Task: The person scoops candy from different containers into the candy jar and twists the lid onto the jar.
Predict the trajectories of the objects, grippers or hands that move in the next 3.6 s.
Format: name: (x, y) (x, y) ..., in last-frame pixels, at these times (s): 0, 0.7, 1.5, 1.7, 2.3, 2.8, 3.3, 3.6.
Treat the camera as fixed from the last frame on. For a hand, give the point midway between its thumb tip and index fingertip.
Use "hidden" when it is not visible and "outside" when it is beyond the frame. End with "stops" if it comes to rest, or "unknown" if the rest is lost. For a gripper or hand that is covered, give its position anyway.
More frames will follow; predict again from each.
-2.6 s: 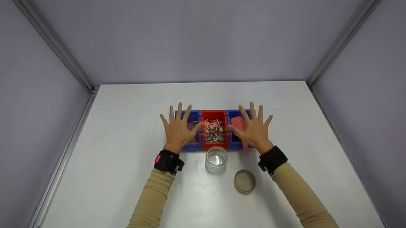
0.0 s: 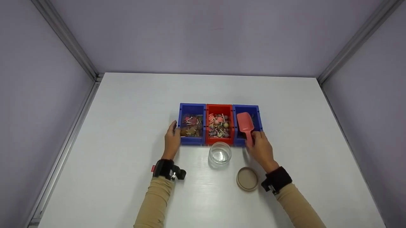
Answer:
pink plastic scoop: hidden (246, 125) (248, 125) (249, 125) (249, 124) (252, 125) (256, 130) (255, 132)

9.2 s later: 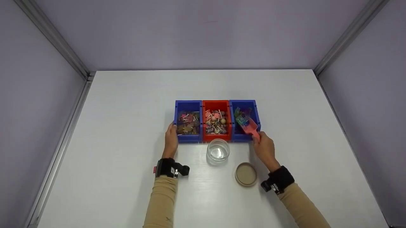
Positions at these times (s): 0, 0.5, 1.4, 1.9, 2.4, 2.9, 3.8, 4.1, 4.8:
pink plastic scoop: (251, 127) (249, 127) (248, 126) (249, 125) (250, 127) (247, 135) (242, 148) stops
scoopful of blue and green candies: (243, 120) (243, 121) (243, 121) (244, 121) (244, 123) (239, 132) (232, 148) stops
right hand: (255, 135) (254, 136) (254, 134) (255, 134) (257, 135) (257, 140) (251, 150) stops

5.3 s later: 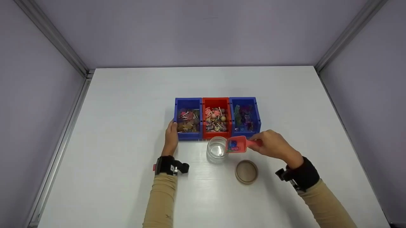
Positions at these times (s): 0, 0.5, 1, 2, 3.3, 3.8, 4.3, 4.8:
pink plastic scoop: (240, 144) (239, 144) (240, 145) (247, 139) (250, 127) (250, 125) (248, 125) (245, 124)
scoopful of blue and green candies: (233, 145) (218, 150) stops
right hand: (249, 144) (248, 144) (250, 145) (258, 139) (260, 125) (257, 120) (254, 118) (252, 117)

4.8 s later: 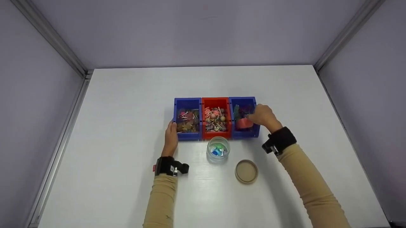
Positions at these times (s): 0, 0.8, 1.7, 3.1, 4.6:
right hand: (251, 117) (251, 117) (253, 126) (253, 127) (253, 129)

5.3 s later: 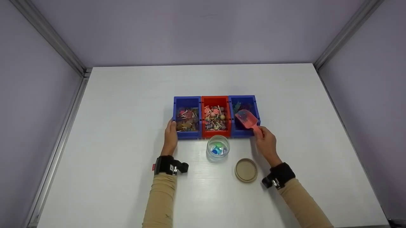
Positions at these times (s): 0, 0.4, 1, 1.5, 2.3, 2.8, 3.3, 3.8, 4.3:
pink plastic scoop: (249, 120) (249, 121) (249, 123) (247, 129) (241, 146) stops
scoopful of purple and blue candies: (243, 117) (244, 117) (244, 120) (240, 127) (233, 146) (234, 146) (233, 146) (218, 148) (218, 148)
right hand: (255, 128) (255, 129) (257, 130) (256, 135) (253, 147) stops

